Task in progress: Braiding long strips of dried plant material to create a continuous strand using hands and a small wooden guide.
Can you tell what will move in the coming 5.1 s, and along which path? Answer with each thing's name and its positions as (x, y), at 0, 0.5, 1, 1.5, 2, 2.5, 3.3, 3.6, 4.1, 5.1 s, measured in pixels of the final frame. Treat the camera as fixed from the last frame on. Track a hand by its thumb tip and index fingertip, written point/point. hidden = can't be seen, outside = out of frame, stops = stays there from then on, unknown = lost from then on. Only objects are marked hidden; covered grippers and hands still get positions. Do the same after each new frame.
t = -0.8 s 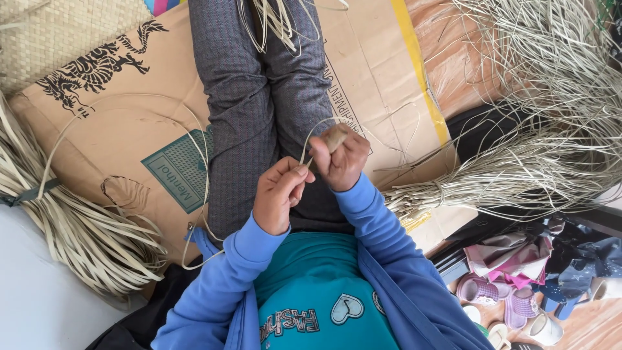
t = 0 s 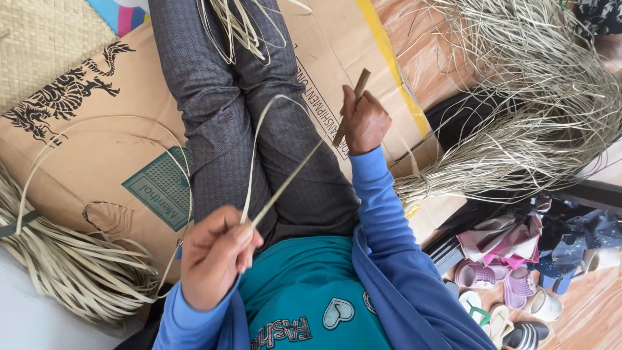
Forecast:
flat wooden stick: (351, 107) (310, 173) (325, 127) (377, 109) (303, 160) (288, 169) (319, 162) (370, 139) (322, 162) (280, 162)
long folded dried plant strip: (255, 223) (278, 177) (274, 211) (265, 212) (265, 171) (275, 179) (240, 165) (208, 158) (217, 151) (273, 163)
left hand: (244, 226)/(256, 245) (278, 181)/(289, 191) (266, 216)/(279, 229) (257, 217)/(264, 232) (257, 174)/(257, 184) (270, 182)/(262, 196) (231, 162)/(230, 179) (199, 159)/(199, 171) (216, 153)/(225, 160) (265, 168)/(267, 181)
right hand: (344, 89)/(353, 114) (301, 175)/(275, 166) (317, 108)/(321, 141) (384, 96)/(365, 94) (294, 158)/(290, 151) (281, 171)/(286, 181) (319, 146)/(324, 177) (379, 125)/(374, 158) (316, 139)/(304, 153) (278, 161)/(283, 183)

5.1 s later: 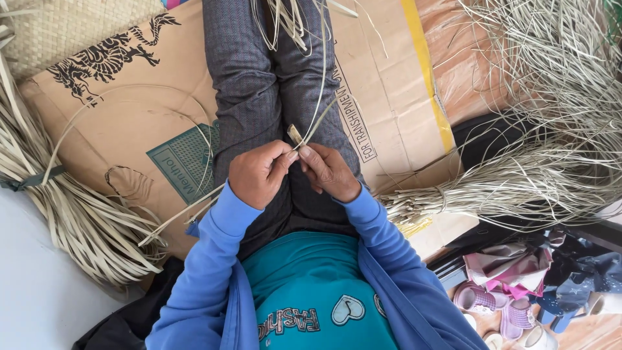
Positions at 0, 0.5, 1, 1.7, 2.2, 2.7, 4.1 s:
flat wooden stick: (304, 148) (330, 153) (384, 140) (319, 142) (320, 144) (315, 148) (370, 133)
long folded dried plant strip: (297, 148) (273, 144) (234, 129) (253, 115) (253, 114) (257, 123) (234, 123)
left hand: (290, 151)/(290, 164) (266, 139)/(267, 154) (228, 129)/(228, 139) (252, 117)/(259, 122) (251, 116)/(259, 121) (255, 126)/(265, 132) (234, 125)/(238, 134)
right hand: (303, 147)/(303, 170) (330, 133)/(330, 165) (399, 122)/(384, 152) (323, 138)/(301, 131) (326, 135)/(301, 128) (315, 144)/(302, 138) (377, 130)/(360, 144)

